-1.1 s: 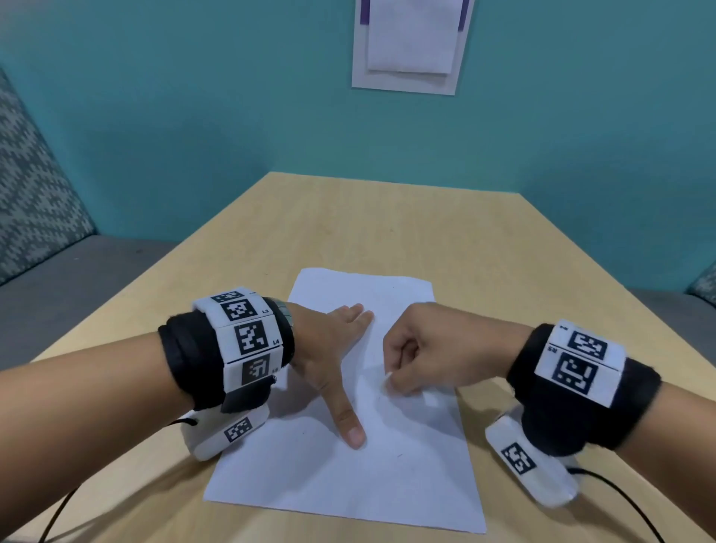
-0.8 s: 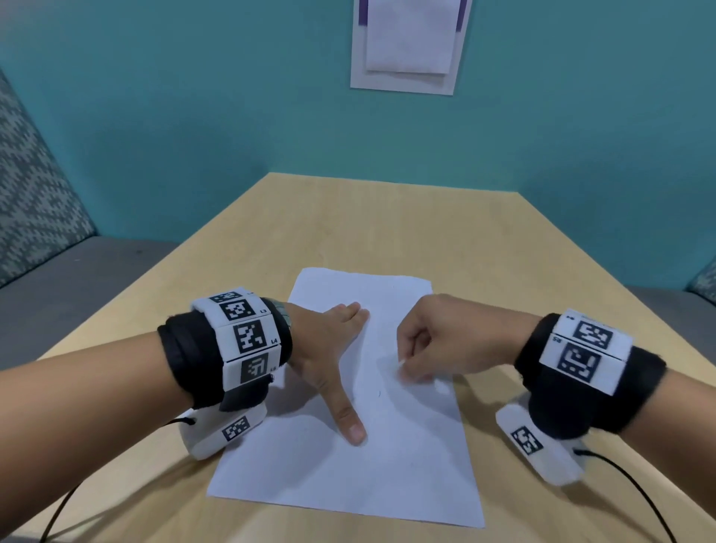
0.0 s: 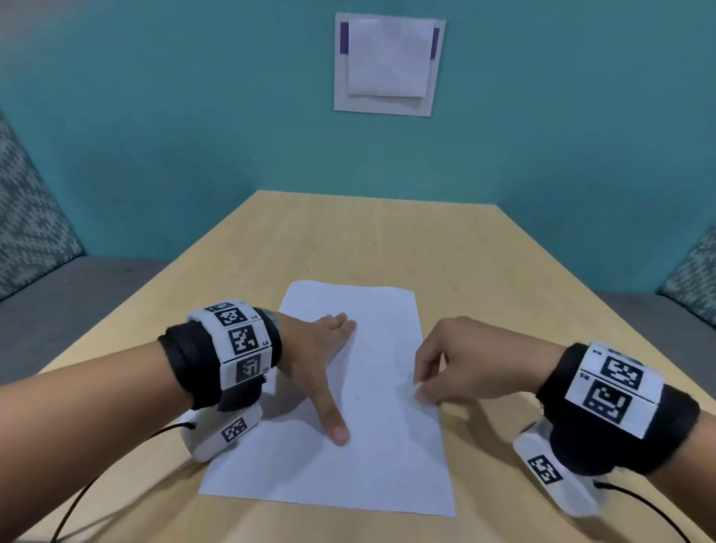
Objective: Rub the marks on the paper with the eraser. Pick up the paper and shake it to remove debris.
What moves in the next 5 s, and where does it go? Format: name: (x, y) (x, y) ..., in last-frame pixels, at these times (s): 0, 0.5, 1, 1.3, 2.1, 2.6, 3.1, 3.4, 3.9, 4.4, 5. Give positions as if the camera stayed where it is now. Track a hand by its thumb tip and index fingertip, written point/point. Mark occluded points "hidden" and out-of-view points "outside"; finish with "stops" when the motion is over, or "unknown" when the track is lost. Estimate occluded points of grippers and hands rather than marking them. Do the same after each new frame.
white sheet of paper: (345, 383) (346, 380) (343, 379) (343, 382) (340, 380) (274, 413) outside outside outside outside outside
small white eraser: (418, 389) (470, 379) (470, 379) (470, 379) (470, 379) (470, 379) (470, 379) hidden hidden hidden hidden
left hand: (340, 437)/(352, 317) (338, 363)/(341, 365) (296, 361)/(280, 331) (293, 375)/(262, 361) (291, 366)/(266, 364) (188, 396)/(206, 378) outside outside outside outside outside
right hand: (418, 392)/(427, 395) (440, 353)/(453, 362) (412, 365)/(422, 370) (409, 363)/(414, 351) (401, 377)/(411, 364) (374, 384)/(388, 386) (72, 524)/(85, 528) outside outside outside outside

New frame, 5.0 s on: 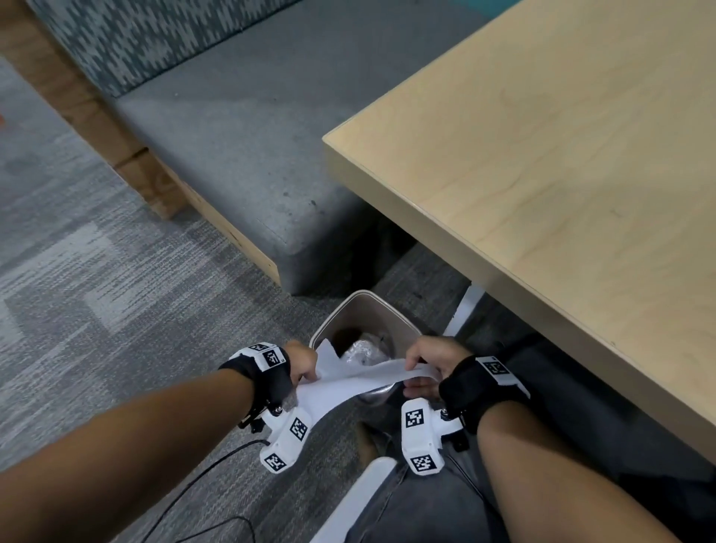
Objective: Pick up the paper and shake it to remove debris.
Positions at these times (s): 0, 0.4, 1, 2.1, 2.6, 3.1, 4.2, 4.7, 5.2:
white sheet of paper: (356, 381) (357, 386) (336, 353) (325, 350) (324, 349) (324, 349) (283, 226) outside outside
left hand: (312, 375)/(313, 368) (320, 375)/(329, 363) (331, 306)/(324, 318) (289, 357)/(308, 351) (291, 330)/(306, 338) (290, 323)/(304, 332) (277, 90)/(304, 104) unknown
right hand: (408, 373)/(405, 370) (393, 401)/(402, 395) (349, 374)/(348, 370) (320, 343)/(318, 352) (329, 333)/(323, 346) (348, 341)/(346, 346) (336, 254)/(330, 226) outside outside

